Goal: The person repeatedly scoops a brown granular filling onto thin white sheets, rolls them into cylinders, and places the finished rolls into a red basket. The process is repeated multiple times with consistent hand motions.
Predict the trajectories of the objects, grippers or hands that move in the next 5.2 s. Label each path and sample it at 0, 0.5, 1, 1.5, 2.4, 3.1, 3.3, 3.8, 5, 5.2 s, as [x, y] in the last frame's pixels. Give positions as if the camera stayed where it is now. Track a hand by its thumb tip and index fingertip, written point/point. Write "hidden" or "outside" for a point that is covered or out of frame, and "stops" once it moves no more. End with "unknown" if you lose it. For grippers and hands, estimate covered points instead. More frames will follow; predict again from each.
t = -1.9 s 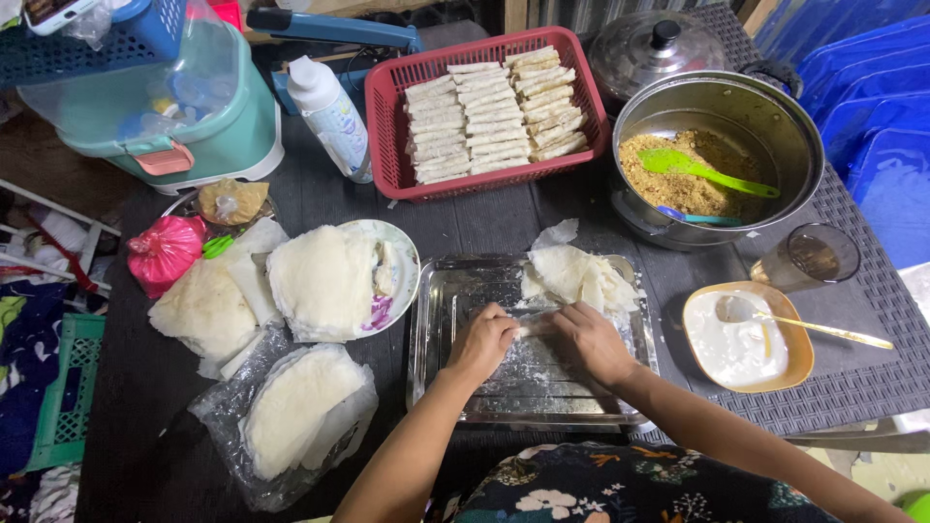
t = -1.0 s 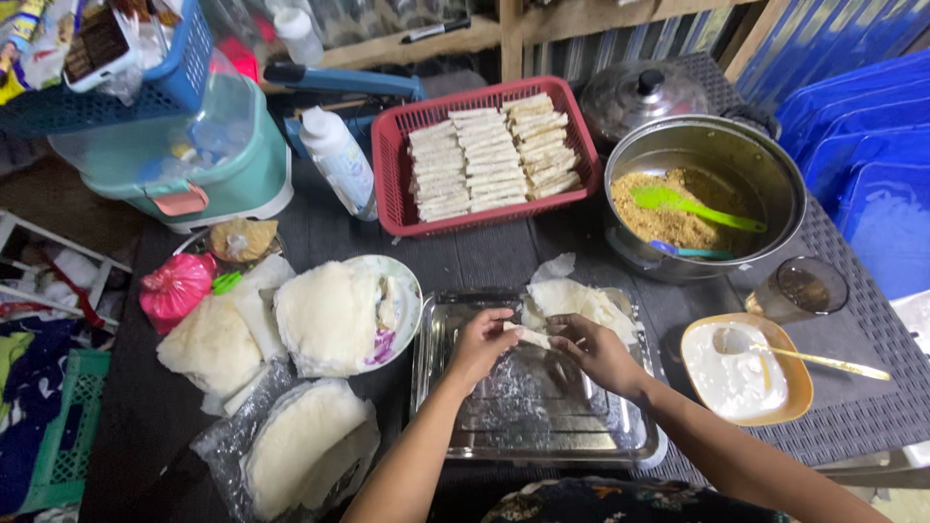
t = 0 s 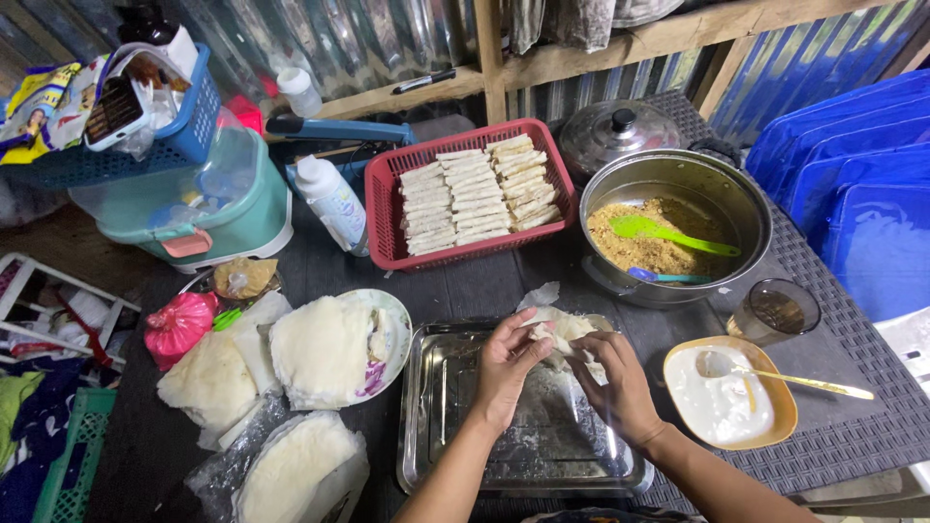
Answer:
white wrapper with filling: [555, 340] [587, 293] [650, 202] [625, 217] [591, 226] [595, 218] [596, 224] [589, 207] [590, 198] [588, 195]
green plastic serving spoon: [658, 232] [658, 232] [658, 232] [660, 233] [650, 218] [665, 207] [658, 189] [672, 199] [665, 186] [665, 174]
left hand: [548, 343]/[537, 310] [576, 282]/[564, 259] [638, 218]/[630, 189] [628, 194]/[617, 214] [586, 196]/[593, 206] [592, 192]/[598, 205] [589, 191]/[597, 201] [580, 181]/[592, 191] [573, 175]/[587, 183] [570, 175]/[584, 182]
right hand: [572, 364]/[578, 341] [618, 299]/[614, 296] [677, 194]/[675, 191] [681, 243]/[687, 221] [709, 242]/[699, 223] [712, 230]/[706, 214] [708, 225]/[707, 214] [706, 224]/[708, 212] [704, 223]/[714, 204] [705, 220]/[711, 205]

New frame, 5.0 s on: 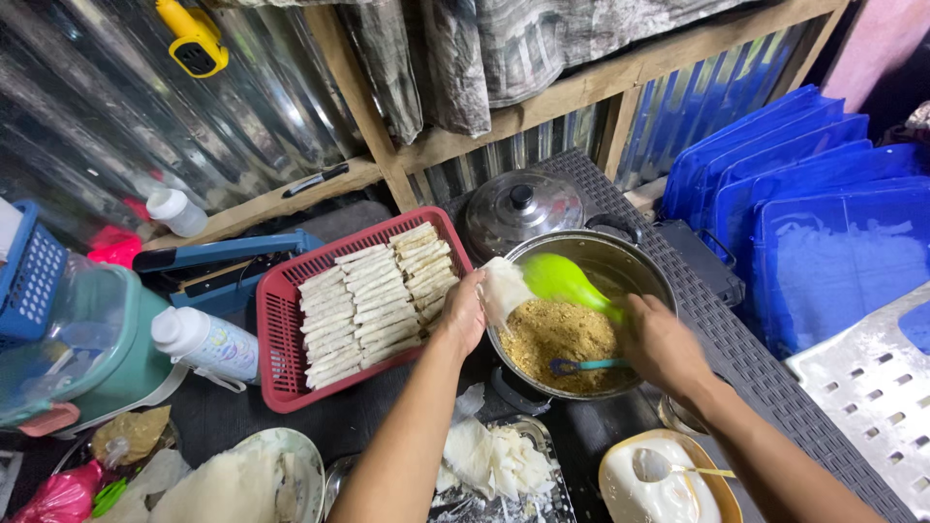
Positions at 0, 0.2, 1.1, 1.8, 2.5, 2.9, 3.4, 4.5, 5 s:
white wrapper with filling: [503, 291] [500, 288] [500, 290] [482, 323] [482, 439] [481, 453] [467, 451] [471, 466] [471, 466]
green plastic serving spoon: [568, 283] [566, 273] [576, 287] [564, 316] [566, 339] stops
left hand: [480, 271]/[498, 273] [476, 270]/[494, 272] [478, 268]/[495, 266] [464, 302]/[479, 297] [464, 412]/[468, 387] [434, 433]/[453, 422] outside outside outside
right hand: [614, 324]/[622, 298] [613, 323]/[618, 301] [615, 333]/[616, 311] [599, 346]/[605, 323] [475, 434]/[473, 404] [493, 463]/[478, 441] [463, 483]/[460, 435] outside outside

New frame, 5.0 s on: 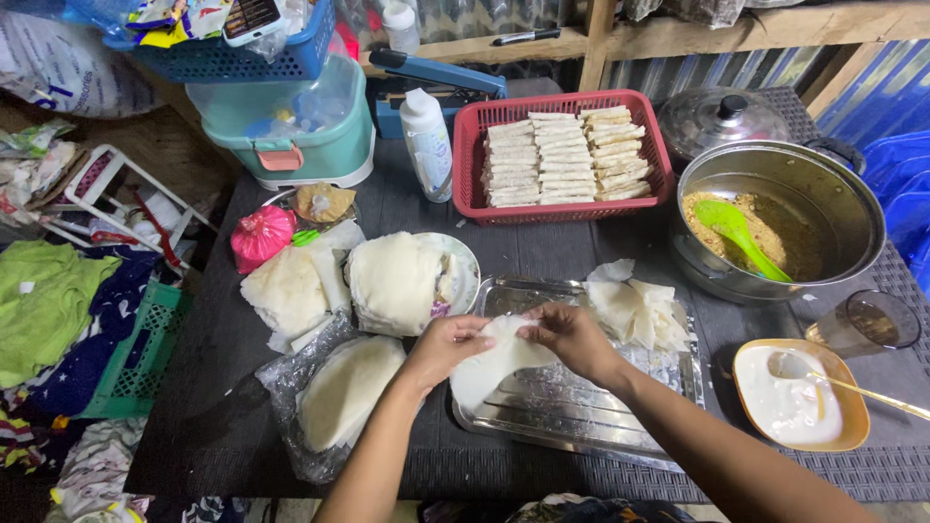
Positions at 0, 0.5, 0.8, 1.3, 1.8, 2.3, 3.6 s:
thin white wrapper sheet: [494, 359] [485, 366] [508, 360] [512, 350] [550, 358] [619, 333] [589, 387]
thin white wrapper sheet: hidden hidden hidden hidden [527, 332] [464, 350] [392, 364]
left hand: [493, 345]/[495, 330] [507, 342]/[489, 345] [498, 343]/[503, 341] [506, 331]/[501, 332] [532, 309]/[535, 317] [452, 331]/[446, 321] [563, 380]/[557, 366]
right hand: [523, 336]/[520, 328] [521, 344]/[519, 332] [532, 325]/[529, 318] [539, 325]/[544, 313] [554, 334]/[550, 329] [641, 314]/[625, 312] [617, 386]/[614, 357]

